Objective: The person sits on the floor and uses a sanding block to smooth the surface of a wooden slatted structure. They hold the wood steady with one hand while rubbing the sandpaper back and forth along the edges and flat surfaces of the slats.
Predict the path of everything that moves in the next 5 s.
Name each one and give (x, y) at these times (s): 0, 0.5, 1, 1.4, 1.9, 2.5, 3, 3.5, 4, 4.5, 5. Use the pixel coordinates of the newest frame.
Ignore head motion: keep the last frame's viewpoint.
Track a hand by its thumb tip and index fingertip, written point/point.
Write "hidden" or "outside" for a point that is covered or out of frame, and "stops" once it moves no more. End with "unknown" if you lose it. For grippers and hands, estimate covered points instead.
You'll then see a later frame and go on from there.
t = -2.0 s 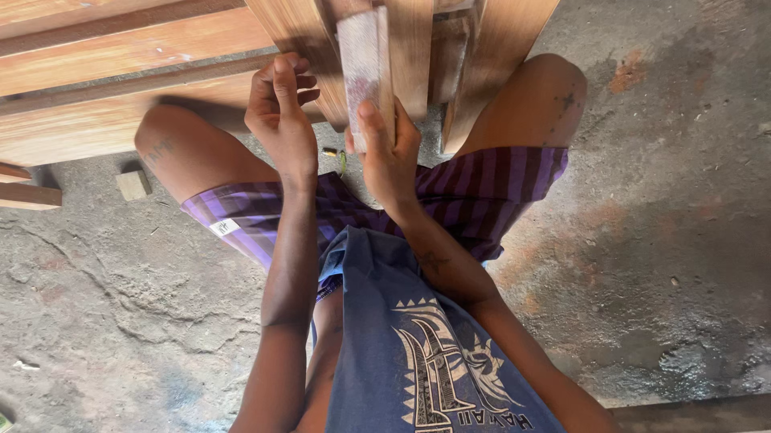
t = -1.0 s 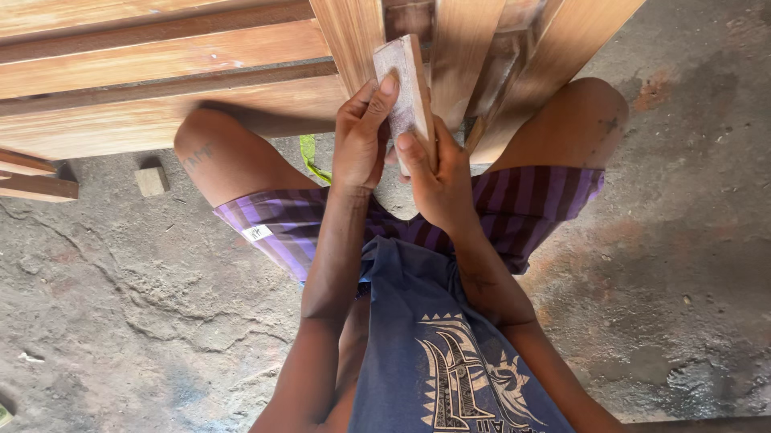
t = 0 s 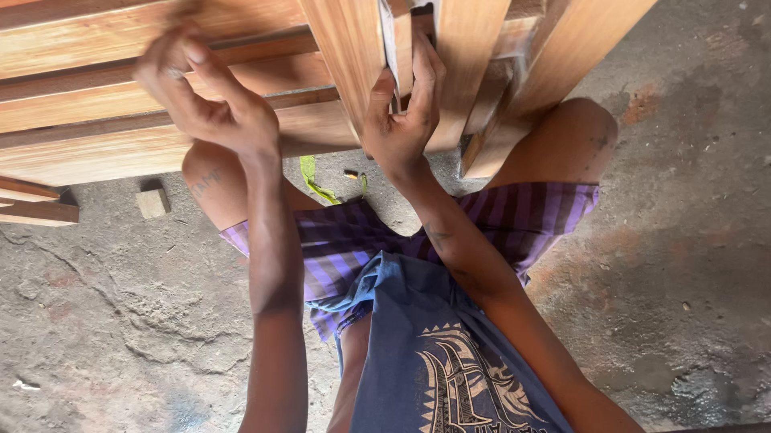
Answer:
wooden sanding block wrapped in sandpaper: (398, 48) (392, 12) (396, 20) (382, 38) outside (404, 19) (410, 30) outside (376, 46) outside (351, 46)
left hand: (193, 52)/(205, 35) (182, 21)/outside (183, 29)/outside (178, 29)/outside (181, 28)/outside (183, 26)/outside (177, 25)/outside (179, 26)/outside (157, 24)/(133, 4) (154, 50)/(136, 28) (152, 42)/(132, 17)
right hand: (385, 62)/(415, 15) (369, 34)/outside (378, 35)/outside (366, 52)/(394, 13) (386, 36)/outside (383, 47)/(421, 4) (392, 52)/(429, 18) (384, 41)/outside (364, 66)/(397, 24) (355, 36)/outside (332, 57)/(365, 4)

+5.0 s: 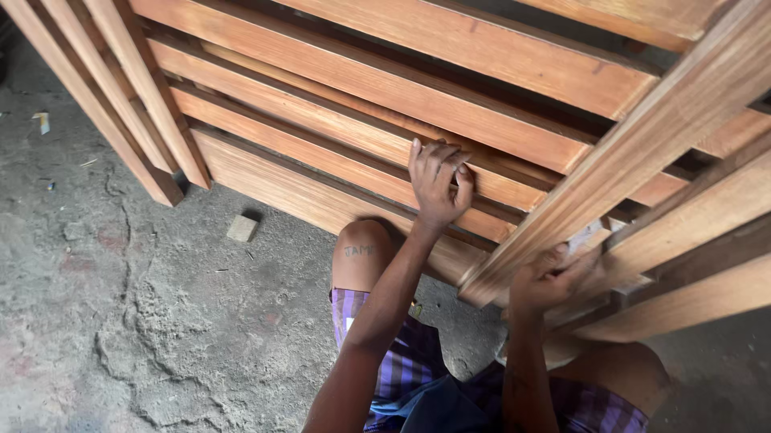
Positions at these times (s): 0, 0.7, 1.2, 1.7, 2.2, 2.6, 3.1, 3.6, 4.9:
wooden sanding block wrapped in sandpaper: (584, 242) (594, 238) (587, 244) (608, 230) (574, 250) (595, 240) (622, 221) (568, 253) (626, 223)
right hand: (567, 239)/(611, 230) (580, 231)/(626, 229) (581, 237)/(625, 233) (590, 229)/(627, 222) (572, 244)/(612, 235) (576, 238)/(617, 233) (595, 232)/(637, 228) (557, 254)/(595, 247) (612, 222)/(651, 213)

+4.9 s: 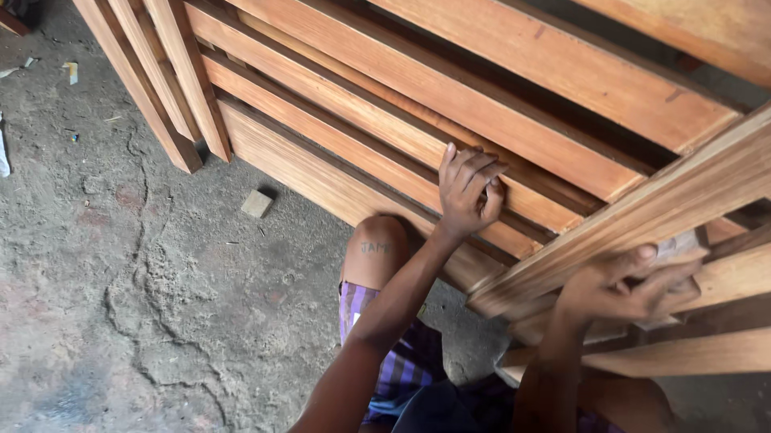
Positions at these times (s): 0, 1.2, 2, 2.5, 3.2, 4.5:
wooden sanding block wrapped in sandpaper: (672, 255) (673, 241) (653, 251) (610, 274) (653, 348) (559, 365)
left hand: (490, 175)/(501, 163) (489, 172)/(500, 159) (490, 170)/(501, 157) (493, 173)/(505, 158) (497, 189)/(512, 172) (612, 299)/(578, 248)
right hand: (656, 253)/(702, 247) (650, 242)/(699, 247) (630, 252)/(681, 254) (602, 272)/(648, 276) (646, 354)/(691, 358) (568, 362)/(578, 350)

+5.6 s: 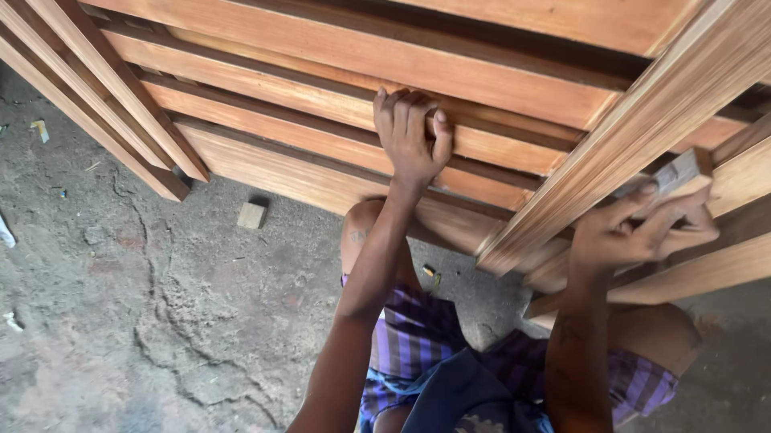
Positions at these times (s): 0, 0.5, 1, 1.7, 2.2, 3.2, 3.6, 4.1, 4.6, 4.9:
wooden sanding block wrapped in sandpaper: (670, 182) (651, 190) (631, 205) (633, 206) (647, 199) (653, 194) (648, 201) (678, 199) (701, 178) (676, 163)
left hand: (438, 112)/(433, 100) (436, 111)/(432, 102) (435, 115)/(430, 107) (437, 113)/(433, 103) (433, 113)/(430, 102) (433, 112)/(431, 101) (433, 113)/(430, 100) (440, 107)/(443, 93) (433, 116)/(433, 106) (422, 105)/(420, 93)
right hand: (651, 202)/(707, 189) (639, 213)/(685, 195) (613, 216)/(661, 207) (613, 219)/(660, 213) (634, 203)/(701, 196) (633, 206)/(697, 197) (626, 212)/(680, 207) (659, 205)/(733, 199) (662, 200)/(730, 199) (651, 174)/(719, 167)

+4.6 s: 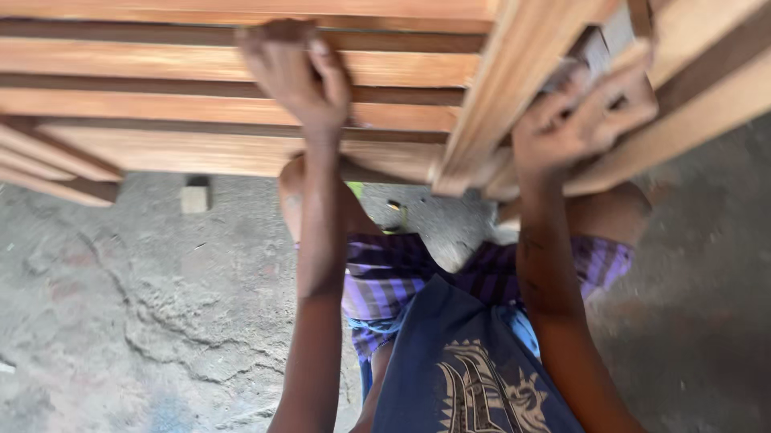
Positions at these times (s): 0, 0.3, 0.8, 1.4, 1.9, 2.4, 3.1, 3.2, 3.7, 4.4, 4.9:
wooden sanding block wrapped in sandpaper: (614, 48) (582, 38) (592, 82) (599, 125) (542, 246) (570, 188) (562, 192) (564, 196) (573, 175) (603, 104) (603, 112)
left hand: (317, 55)/(315, 44) (298, 45)/(292, 31) (328, 54)/(323, 39) (325, 39)/(323, 9) (606, 138)/(601, 88) (550, 188)/(550, 181) (550, 193)/(551, 172) (554, 191)/(553, 162) (520, 165)/(521, 159) (409, 40)/(402, 33) (407, 63)/(400, 42)
right hand: (581, 83)/(645, 63) (561, 58)/(624, 30) (567, 114)/(627, 102) (585, 146)/(645, 126) (550, 249)/(569, 233) (584, 194)/(581, 168) (588, 198)/(555, 161) (591, 196)/(558, 171) (580, 184)/(599, 150) (582, 106)/(645, 96) (571, 128)/(627, 131)

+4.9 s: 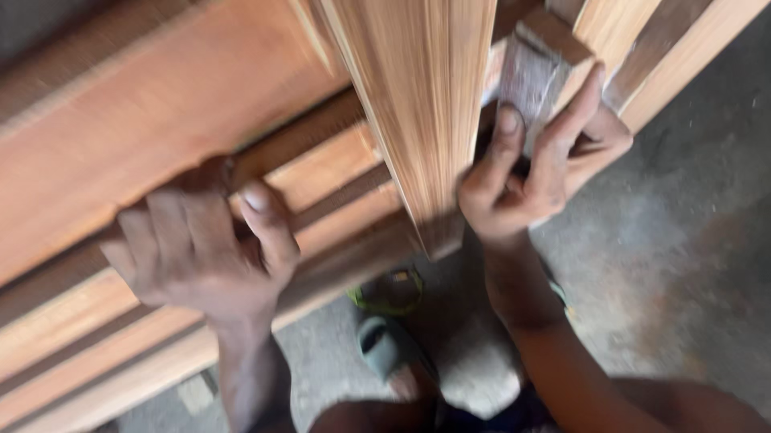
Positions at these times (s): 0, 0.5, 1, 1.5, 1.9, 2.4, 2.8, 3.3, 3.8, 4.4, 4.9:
wooden sanding block wrapped in sandpaper: (538, 84) (530, 98) (537, 91) (523, 103) (529, 99) (525, 99) (515, 134) (527, 106) (517, 152) (519, 145) (519, 121)
left hand: (237, 202)/(226, 169) (242, 193)/(222, 163) (255, 197)/(225, 160) (242, 192)/(220, 155) (248, 201)/(222, 159) (243, 201)/(209, 169) (250, 211)/(220, 174) (246, 226)/(217, 187) (258, 233)/(229, 194) (254, 215)/(216, 169) (252, 228)/(211, 182)
right hand: (512, 127)/(589, 89) (510, 122)/(587, 83) (510, 133)/(580, 98) (504, 127)/(570, 91) (509, 127)/(574, 88) (505, 133)/(566, 100) (498, 156)/(559, 125) (503, 155)/(567, 123) (507, 164)/(568, 128) (500, 166)/(558, 134) (500, 159)/(566, 122)

